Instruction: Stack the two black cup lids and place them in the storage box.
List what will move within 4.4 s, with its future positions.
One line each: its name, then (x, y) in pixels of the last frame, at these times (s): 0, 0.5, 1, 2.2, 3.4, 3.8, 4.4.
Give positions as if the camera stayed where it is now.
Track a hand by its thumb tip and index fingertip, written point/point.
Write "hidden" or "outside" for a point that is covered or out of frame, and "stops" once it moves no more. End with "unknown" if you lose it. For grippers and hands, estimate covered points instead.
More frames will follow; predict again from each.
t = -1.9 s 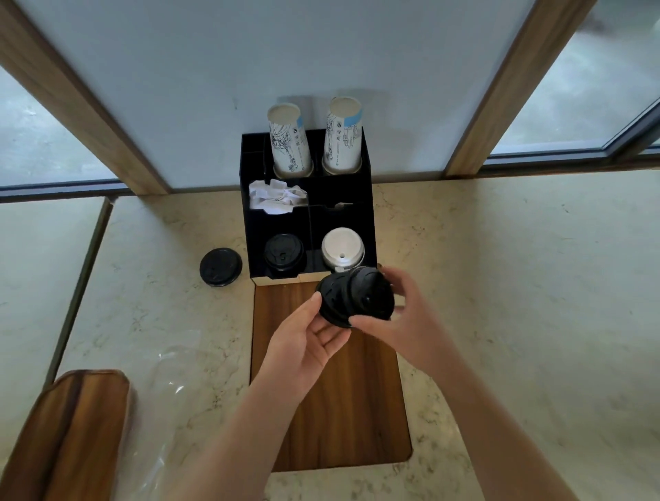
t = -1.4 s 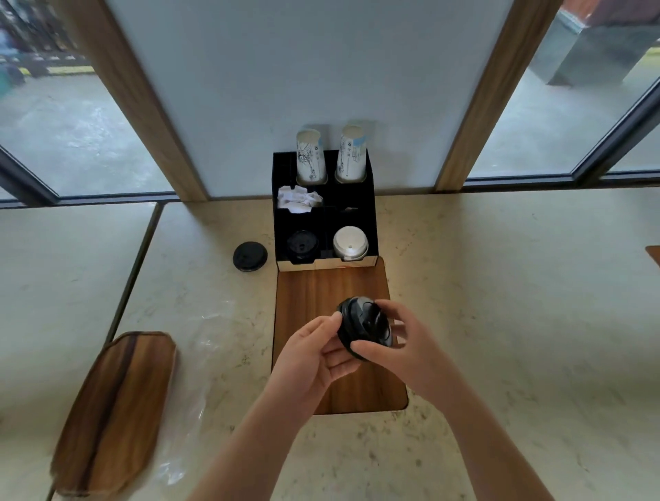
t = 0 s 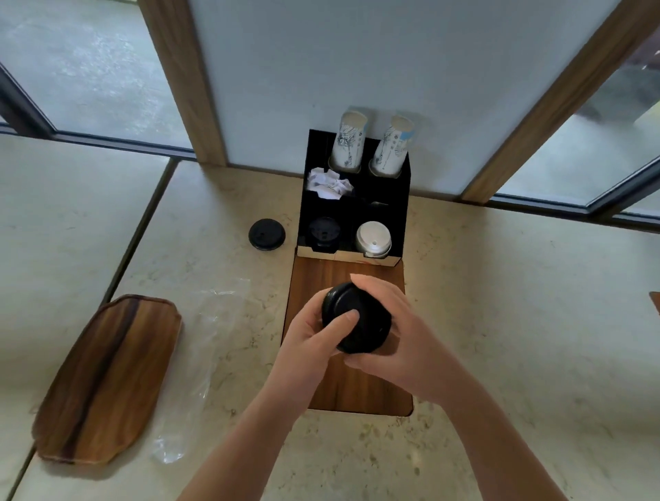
stack of black cup lids: (357, 317) (300, 279) (250, 259) (259, 275) (312, 321) (315, 325) (315, 326)
single black cup lid: (267, 234) (267, 234) (267, 234) (254, 310) (302, 334) (306, 335) (301, 329)
left hand: (356, 311)/(358, 292) (294, 284)/(304, 268) (244, 258)/(251, 251) (226, 290)/(242, 284) (282, 333)/(297, 324) (285, 329)/(302, 316) (291, 329)/(309, 316)
right hand: (345, 355)/(352, 281) (312, 273)/(308, 257) (253, 240)/(256, 238) (240, 291)/(263, 249) (306, 327)/(310, 295) (304, 339)/(308, 296) (306, 351)/(307, 298)

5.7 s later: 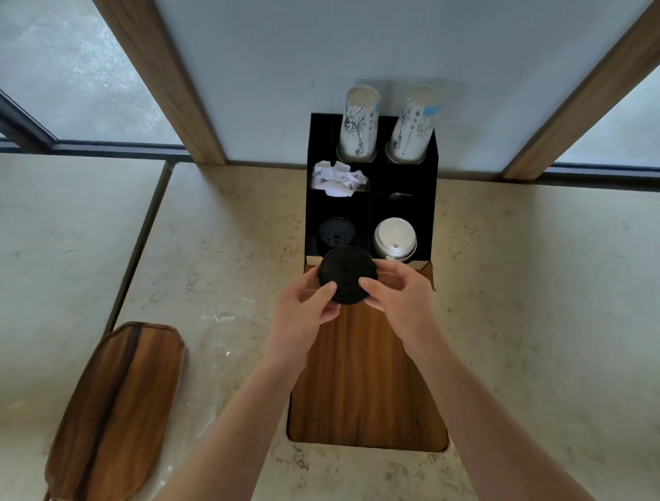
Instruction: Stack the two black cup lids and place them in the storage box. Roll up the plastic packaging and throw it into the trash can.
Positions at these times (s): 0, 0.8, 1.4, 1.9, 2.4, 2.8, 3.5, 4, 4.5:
stack of black cup lids: (348, 275) (336, 235) stops
clear plastic packaging bag: (211, 377) (211, 377) (211, 377) (211, 377) (211, 377) (211, 377) (225, 359) (332, 400) (358, 387)
left hand: (332, 282)/(324, 263) (315, 216)/(322, 235) (318, 192)/(331, 233) (317, 193)/(324, 231) (325, 201)/(331, 227) (224, 384)/(237, 381) (196, 462)/(201, 479) (258, 495)/outside outside/(338, 479)
right hand: (363, 280)/(371, 261) (355, 213)/(355, 227) (350, 205)/(353, 215) (343, 206)/(342, 221) (351, 212)/(355, 218) (329, 374)/(325, 376) (304, 464)/(298, 467) (317, 486)/(324, 405) (398, 451)/(385, 438)

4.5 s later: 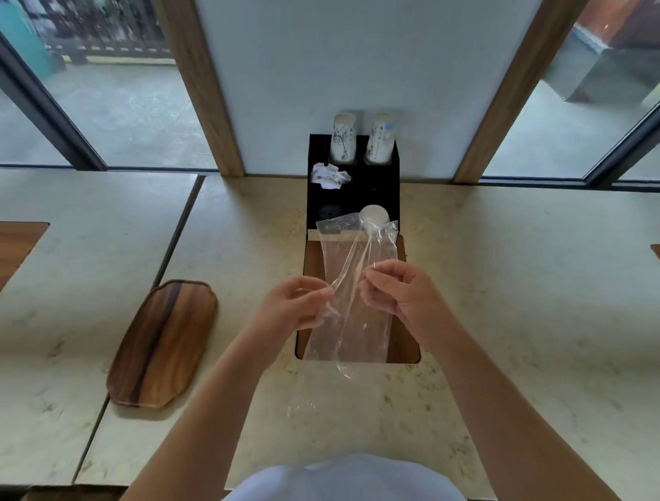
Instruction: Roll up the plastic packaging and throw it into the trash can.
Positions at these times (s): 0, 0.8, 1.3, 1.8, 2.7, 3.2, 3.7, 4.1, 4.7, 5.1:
clear plastic packaging bag: (349, 305) (350, 316) (353, 304) (344, 303) (382, 326) (360, 300) (349, 313) (356, 310) (350, 333) (354, 302)
left hand: (335, 291)/(334, 289) (319, 282)/(330, 287) (345, 266)/(343, 270) (327, 247)/(329, 250) (363, 326)/(362, 319) (318, 318)/(311, 314) (301, 301)/(302, 300) (273, 323)/(276, 326) (344, 305)/(340, 286) (338, 270)/(339, 273)
right hand: (368, 276)/(361, 277) (379, 293)/(379, 301) (372, 260)/(370, 261) (370, 250)/(367, 254) (431, 233)/(425, 236) (404, 233)/(403, 250) (390, 236)/(393, 245) (419, 235)/(413, 238) (385, 246)/(376, 249) (394, 236)/(399, 241)

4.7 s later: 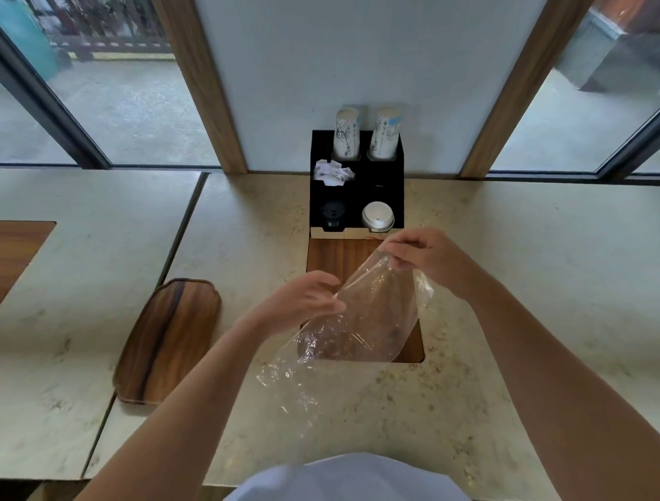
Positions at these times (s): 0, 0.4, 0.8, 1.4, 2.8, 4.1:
clear plastic packaging bag: (353, 333) (358, 297) (350, 325) (351, 337) (352, 333) (356, 341)
left hand: (345, 307)/(342, 287) (340, 270)/(341, 273) (329, 294)/(329, 297) (350, 315)/(342, 287) (324, 280)/(326, 282) (325, 298)/(327, 299)
right hand: (387, 247)/(378, 250) (397, 236)/(402, 240) (375, 308)/(375, 317) (353, 322)/(362, 293) (375, 281)/(371, 281) (374, 295)/(374, 295)

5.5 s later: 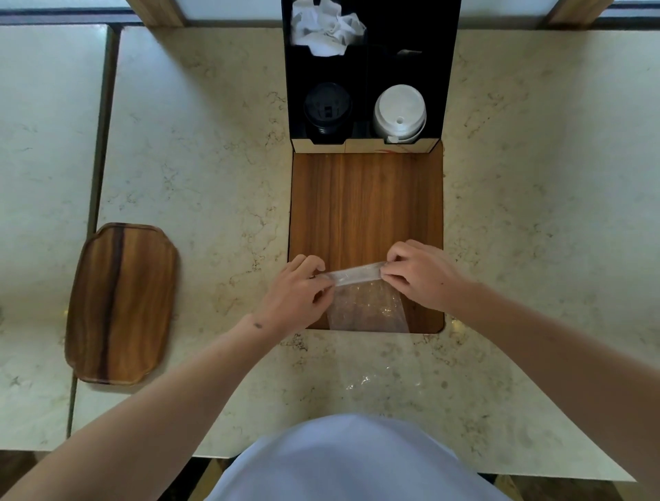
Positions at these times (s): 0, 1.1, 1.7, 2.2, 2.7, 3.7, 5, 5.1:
clear plastic packaging bag: (365, 315) (362, 316) (355, 324) (358, 333) (362, 331) (357, 341) (354, 362) (356, 366)
left hand: (329, 287)/(330, 285) (323, 300)/(331, 294) (322, 304)/(326, 302) (311, 326)/(313, 324) (340, 325)/(334, 310) (331, 329)/(324, 328) (318, 349)/(328, 342) (313, 355)/(325, 354)
right hand: (386, 275)/(389, 278) (396, 292)/(392, 290) (390, 293)/(392, 299) (397, 321)/(393, 321) (389, 318)/(388, 311) (387, 336)/(386, 336) (385, 356)/(386, 358) (386, 362)/(384, 364)

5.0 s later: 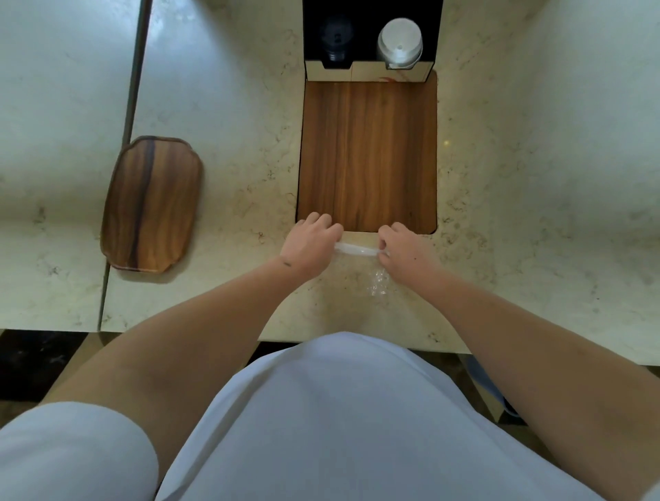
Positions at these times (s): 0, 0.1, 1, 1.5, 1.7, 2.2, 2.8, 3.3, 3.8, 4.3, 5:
clear plastic packaging bag: (357, 254) (358, 256) (353, 275) (349, 280) (349, 282) (347, 289) (347, 297) (346, 285) (354, 279) (358, 256) (367, 271)
left hand: (325, 241)/(334, 237) (321, 245)/(332, 245) (322, 265)/(319, 275) (322, 269)/(330, 260) (320, 268)/(323, 274) (320, 290)/(319, 291) (323, 294)/(327, 285) (331, 288)/(324, 296) (336, 284)/(330, 296) (329, 253)/(331, 262) (341, 244)/(339, 262)
right hand: (384, 251)/(385, 250) (385, 255)/(384, 254) (377, 269)/(380, 275) (367, 284)/(374, 278) (378, 283)/(376, 283) (384, 297)/(379, 298) (369, 295)/(365, 282) (360, 283)/(364, 287) (375, 280)/(376, 286) (384, 262)/(384, 263) (341, 258)/(349, 267)

